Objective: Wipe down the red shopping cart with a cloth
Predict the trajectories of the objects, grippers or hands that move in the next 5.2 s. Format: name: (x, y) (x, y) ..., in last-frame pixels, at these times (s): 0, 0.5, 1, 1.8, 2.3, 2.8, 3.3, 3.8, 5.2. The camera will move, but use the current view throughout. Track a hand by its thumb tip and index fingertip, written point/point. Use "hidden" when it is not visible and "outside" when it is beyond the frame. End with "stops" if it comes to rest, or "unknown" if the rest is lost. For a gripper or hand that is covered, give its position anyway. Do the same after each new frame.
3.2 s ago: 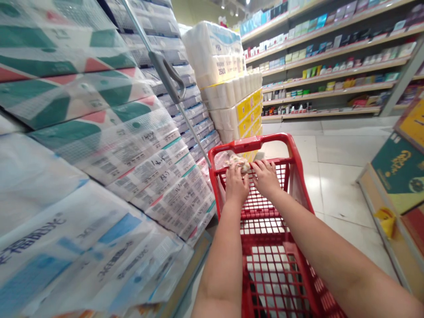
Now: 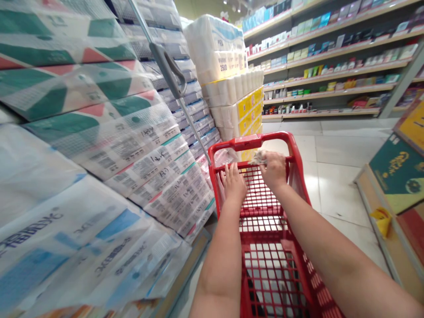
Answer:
crumpled off-white cloth: (260, 158) (264, 157) (264, 156) (258, 157) (256, 157) (276, 153) (276, 152) (263, 155) (266, 154)
right hand: (263, 163)/(261, 157) (258, 163)/(257, 159) (259, 163)/(256, 156) (254, 166)/(251, 157) (256, 165)/(251, 160) (268, 160)/(266, 152) (270, 159)/(266, 151) (265, 164)/(257, 156) (260, 164)/(258, 155)

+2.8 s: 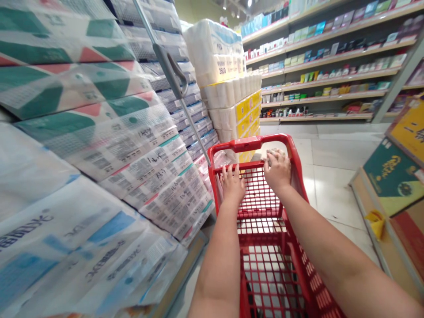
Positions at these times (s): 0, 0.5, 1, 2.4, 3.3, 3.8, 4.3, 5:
crumpled off-white cloth: (273, 155) (273, 154) (260, 156) (263, 156) (254, 158) (254, 158) (261, 157) (236, 161)
right hand: (266, 162)/(264, 154) (267, 161)/(264, 153) (262, 166)/(255, 157) (258, 165)/(255, 157) (253, 169)/(246, 162) (253, 171)/(247, 162) (255, 168)/(252, 157) (252, 173)/(246, 155)

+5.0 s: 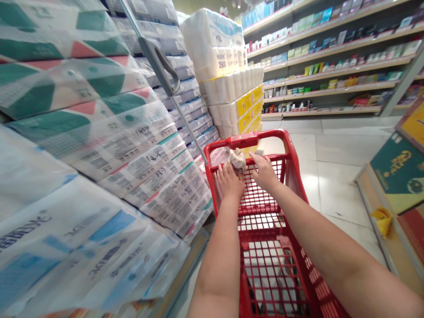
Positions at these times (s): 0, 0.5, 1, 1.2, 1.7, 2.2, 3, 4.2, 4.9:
crumpled off-white cloth: (237, 159) (241, 163) (237, 164) (226, 164) (223, 165) (227, 166) (222, 167) (227, 165) (223, 167)
left hand: (241, 172)/(232, 161) (244, 175)/(245, 157) (249, 176)/(247, 162) (241, 173)/(230, 162) (238, 171)/(230, 161) (246, 173)/(240, 162) (242, 172)/(234, 162) (247, 175)/(244, 160) (240, 176)/(235, 160)
right hand: (253, 171)/(247, 152) (249, 177)/(241, 161) (256, 168)/(251, 161) stops

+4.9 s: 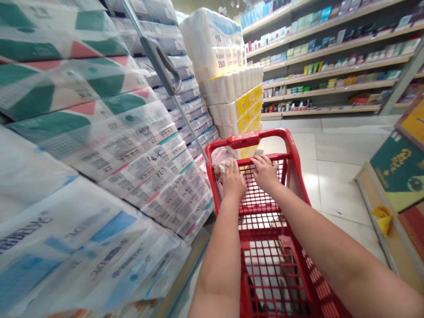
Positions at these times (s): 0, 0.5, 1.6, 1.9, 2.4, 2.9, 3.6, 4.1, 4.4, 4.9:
crumpled off-white cloth: (224, 166) (221, 166) (242, 160) (260, 156) (249, 158) (262, 154) (262, 156) (264, 155) (262, 154) (248, 161)
left hand: (241, 175)/(235, 160) (236, 175)/(233, 160) (244, 167)/(240, 151) (236, 171)/(232, 160) (238, 175)/(232, 162) stops
right hand: (256, 171)/(250, 160) (256, 171)/(250, 160) (245, 165)/(240, 156) (259, 162)/(252, 155) (253, 169)/(244, 161) (263, 163)/(260, 148) (265, 162)/(260, 153) (267, 161)/(265, 151) (265, 162)/(264, 150) (254, 168)/(246, 159)

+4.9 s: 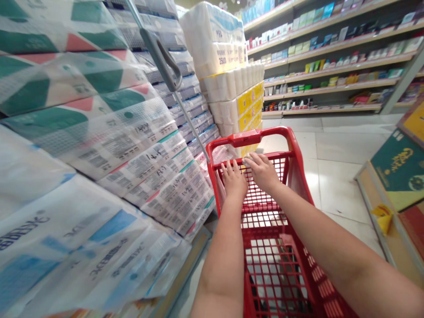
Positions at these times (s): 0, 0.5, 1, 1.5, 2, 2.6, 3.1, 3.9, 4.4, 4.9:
crumpled off-white cloth: (250, 159) (259, 156) (248, 160) (264, 152) (249, 160) (251, 160) (246, 168) (246, 174) (250, 170) (250, 177)
right hand: (256, 166)/(248, 158) (261, 164)/(253, 154) (254, 168)/(245, 158) (264, 160)/(262, 148) (257, 165)/(249, 154) (254, 168)/(246, 163) (250, 172)/(244, 170) (252, 180)/(246, 180) (256, 174)/(250, 172) (253, 178)/(246, 175)

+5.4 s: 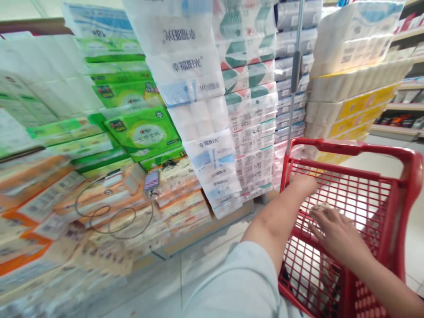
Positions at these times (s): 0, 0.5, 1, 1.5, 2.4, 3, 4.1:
crumpled off-white cloth: (323, 215) (330, 216) (333, 212) (339, 203) (343, 213) (335, 215) (368, 194)
left hand: (315, 189)/(312, 185) (317, 190)/(317, 182) (317, 187)/(316, 181) (292, 195)/(292, 184) (304, 219)/(316, 208) (304, 222)/(312, 209) (314, 216)/(305, 215)
right hand: (316, 226)/(311, 213) (336, 248)/(310, 224) (344, 245)/(318, 224) (337, 231)/(319, 212) (340, 229)/(330, 213) (337, 237)/(323, 221) (359, 200)/(348, 187)

